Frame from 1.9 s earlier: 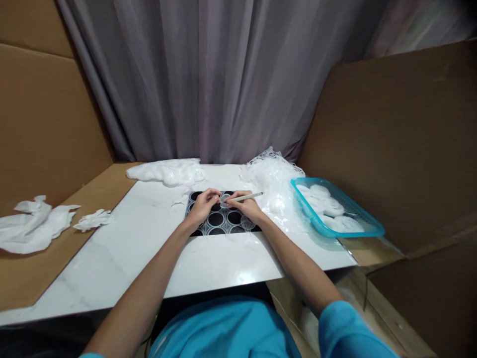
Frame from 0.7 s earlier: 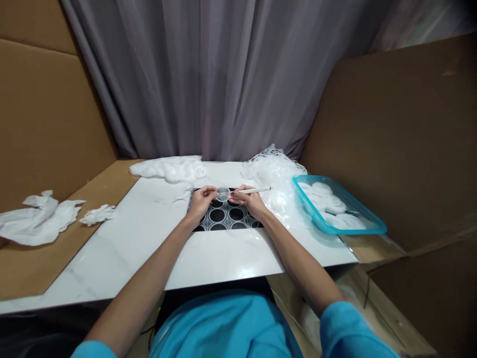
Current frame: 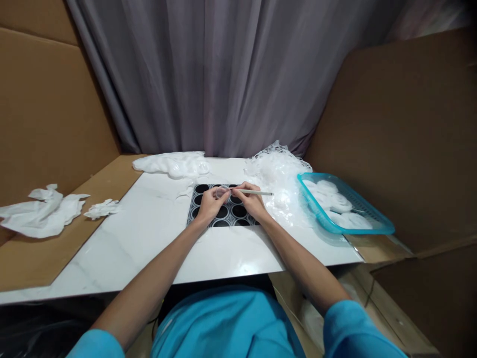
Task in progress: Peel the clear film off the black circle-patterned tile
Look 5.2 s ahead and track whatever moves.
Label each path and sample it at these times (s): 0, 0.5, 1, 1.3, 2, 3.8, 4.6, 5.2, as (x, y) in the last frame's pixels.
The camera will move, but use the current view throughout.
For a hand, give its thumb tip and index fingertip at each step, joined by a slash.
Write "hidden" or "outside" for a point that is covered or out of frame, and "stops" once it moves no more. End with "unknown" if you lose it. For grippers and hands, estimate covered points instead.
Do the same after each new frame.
white pen-style craft knife: (253, 192) (248, 196) (245, 199) (245, 198) (254, 192) hidden (265, 188) (254, 195)
left hand: (231, 191)/(229, 192) (230, 192)/(229, 196) (230, 194)/(228, 200) (228, 195)/(227, 200) (231, 193)/(229, 192) (273, 185)/(278, 180) (224, 185)/(226, 190) (228, 191)/(228, 196)

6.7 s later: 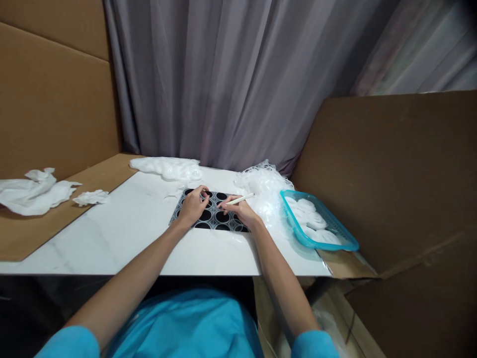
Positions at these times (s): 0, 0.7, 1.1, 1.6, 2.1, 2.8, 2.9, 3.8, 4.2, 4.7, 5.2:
white pen-style craft knife: (236, 201) (265, 222) (254, 221) (277, 221) (255, 229) (284, 230) (273, 232) (262, 239) (261, 239) (266, 234) (292, 205)
thin clear film ring: (204, 197) (206, 202) (204, 206) (154, 214) hidden hidden hidden (232, 263) (232, 264) (232, 267) (227, 276)
left hand: (211, 196)/(210, 191) (214, 193)/(216, 196) (211, 192)/(216, 192) (168, 184)/(181, 188) (229, 253)/(239, 240) (233, 261)/(239, 246) (236, 260)/(243, 245) (232, 258)/(244, 247) (234, 257)/(244, 247) (234, 256)/(243, 252) (236, 254)/(245, 245)
right hand: (222, 205)/(224, 206) (249, 224)/(251, 226) (238, 221)/(237, 223) (257, 217)/(256, 218) (239, 225)/(238, 226) (266, 226)/(268, 229) (254, 230)/(255, 232) (244, 237)/(243, 239) (243, 237)/(243, 240) (257, 224)/(252, 225) (273, 198)/(273, 203)

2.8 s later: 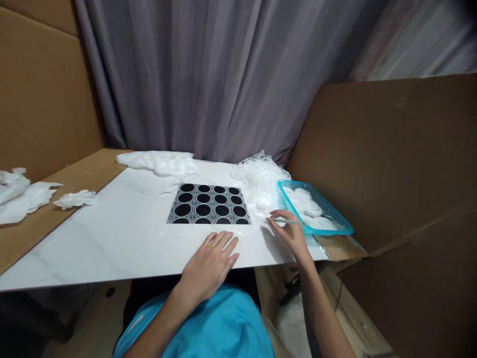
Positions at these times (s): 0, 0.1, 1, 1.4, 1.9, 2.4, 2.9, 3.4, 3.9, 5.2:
white pen-style craft knife: (285, 221) (275, 223) (265, 231) (265, 231) (269, 226) (294, 195) (260, 235) (239, 214) (235, 213) (238, 219)
thin clear film ring: hidden hidden (236, 257) (237, 258) (237, 261) (233, 271) (202, 255) (208, 260) (205, 264) (204, 266)
left hand: (239, 255)/(243, 240) (241, 254)/(247, 239) (236, 253)/(247, 240) (239, 251)/(248, 240) (239, 251)/(247, 245) (241, 249)/(249, 239) (213, 229)/(218, 223) (215, 234)/(223, 221) (213, 235)/(220, 222) (212, 237)/(220, 222)
right hand: (268, 218)/(270, 220) (257, 223)/(257, 224) (247, 231)/(246, 233) (246, 231)/(246, 233) (259, 217)/(254, 217) (275, 189)/(274, 194) (229, 251)/(231, 252) (223, 218)/(225, 221) stops

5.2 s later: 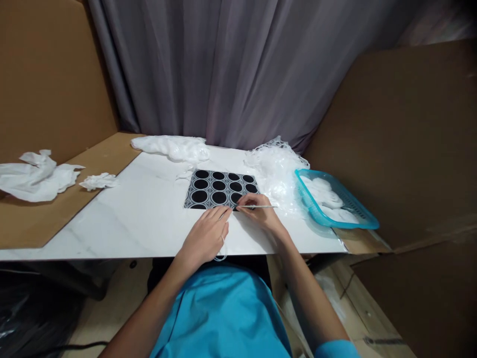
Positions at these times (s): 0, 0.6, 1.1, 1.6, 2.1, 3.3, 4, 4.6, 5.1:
white pen-style craft knife: (256, 207) (242, 185) (244, 184) (239, 187) (242, 188) (290, 171) (248, 170) (228, 183) (225, 185)
thin clear film ring: (221, 250) (222, 248) (222, 249) (223, 249) (223, 249) (222, 245) (183, 238) (197, 235) (200, 238)
left hand: (229, 223)/(237, 209) (228, 223)/(236, 209) (229, 222)/(237, 208) (229, 222)/(238, 209) (228, 222)/(239, 209) (232, 218)/(236, 198) (201, 212)/(196, 221) (211, 211)/(219, 204) (215, 216)/(220, 206)
right hand: (238, 206)/(240, 207) (234, 201)/(235, 202) (235, 201)/(236, 202) (235, 204)/(237, 206) (240, 205)/(240, 207) (291, 197)/(289, 199) (233, 188)/(237, 196) (217, 199)/(222, 202) (217, 199)/(221, 203)

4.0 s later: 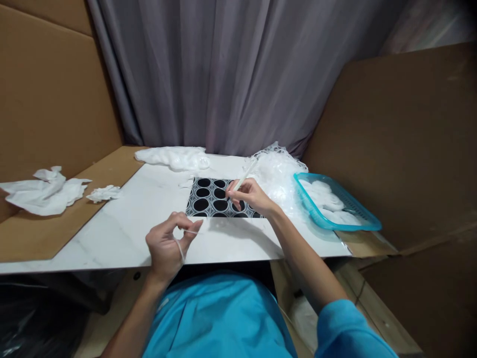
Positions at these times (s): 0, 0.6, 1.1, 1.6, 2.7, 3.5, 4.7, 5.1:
white pen-style craft knife: (244, 177) (226, 191) (224, 192) (224, 191) (229, 194) (223, 193) (242, 203) (271, 212)
thin clear film ring: (183, 246) (197, 243) stops
curved clear film strip: hidden hidden hidden hidden hidden (219, 213) (227, 224) (221, 224)
left hand: (199, 219)/(194, 229) (211, 218)/(218, 211) (215, 224)/(220, 213) stops
right hand: (230, 195)/(234, 203) (217, 206)/(222, 209) (216, 206)/(220, 210) (215, 206)/(220, 209) (217, 208)/(219, 210) (216, 208)/(217, 211) (243, 225)/(243, 227) (266, 240)/(268, 244)

